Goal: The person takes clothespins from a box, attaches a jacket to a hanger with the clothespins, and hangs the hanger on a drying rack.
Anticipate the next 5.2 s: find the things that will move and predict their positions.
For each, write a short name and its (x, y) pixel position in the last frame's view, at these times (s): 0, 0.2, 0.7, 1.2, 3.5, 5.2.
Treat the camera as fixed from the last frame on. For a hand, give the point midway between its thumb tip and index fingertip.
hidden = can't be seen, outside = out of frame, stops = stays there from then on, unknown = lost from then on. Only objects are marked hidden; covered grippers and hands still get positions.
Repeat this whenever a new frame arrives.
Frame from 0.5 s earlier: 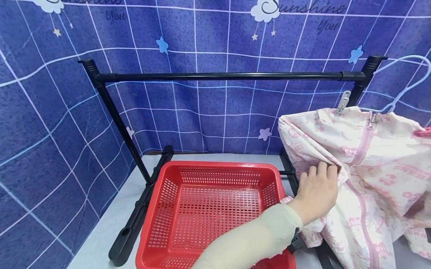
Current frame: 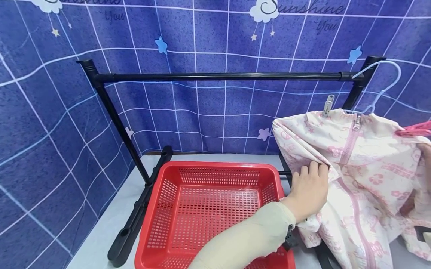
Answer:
white and pink patterned jacket: (357, 181) (355, 180) (353, 179) (352, 177) (350, 174) (346, 174)
light blue hanger: (372, 105) (370, 105) (369, 103) (367, 98) (365, 94) (360, 94)
gray clothespin: (328, 105) (326, 104) (326, 101) (326, 98) (324, 95) (319, 96)
pink clothespin: (415, 130) (414, 128) (415, 124) (413, 120) (415, 118) (407, 115)
left hand: (319, 177) (315, 177) (306, 176) (299, 177) (160, 125) (131, 122)

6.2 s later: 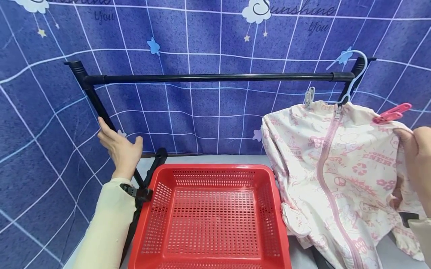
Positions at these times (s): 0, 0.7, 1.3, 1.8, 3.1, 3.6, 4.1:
white and pink patterned jacket: (337, 175) (333, 175) (330, 176) (327, 177) (322, 179) stops
light blue hanger: (347, 96) (341, 96) (335, 98) (330, 102) (324, 108) stops
gray clothespin: (309, 98) (305, 99) (302, 102) (298, 105) (294, 111) stops
pink clothespin: (392, 114) (384, 114) (375, 115) (368, 117) (360, 124) (360, 127) (361, 128)
left hand: (115, 127) (106, 125) stops
right hand: (404, 139) (397, 135) (390, 135) (383, 138) (375, 143) (374, 147) (376, 150)

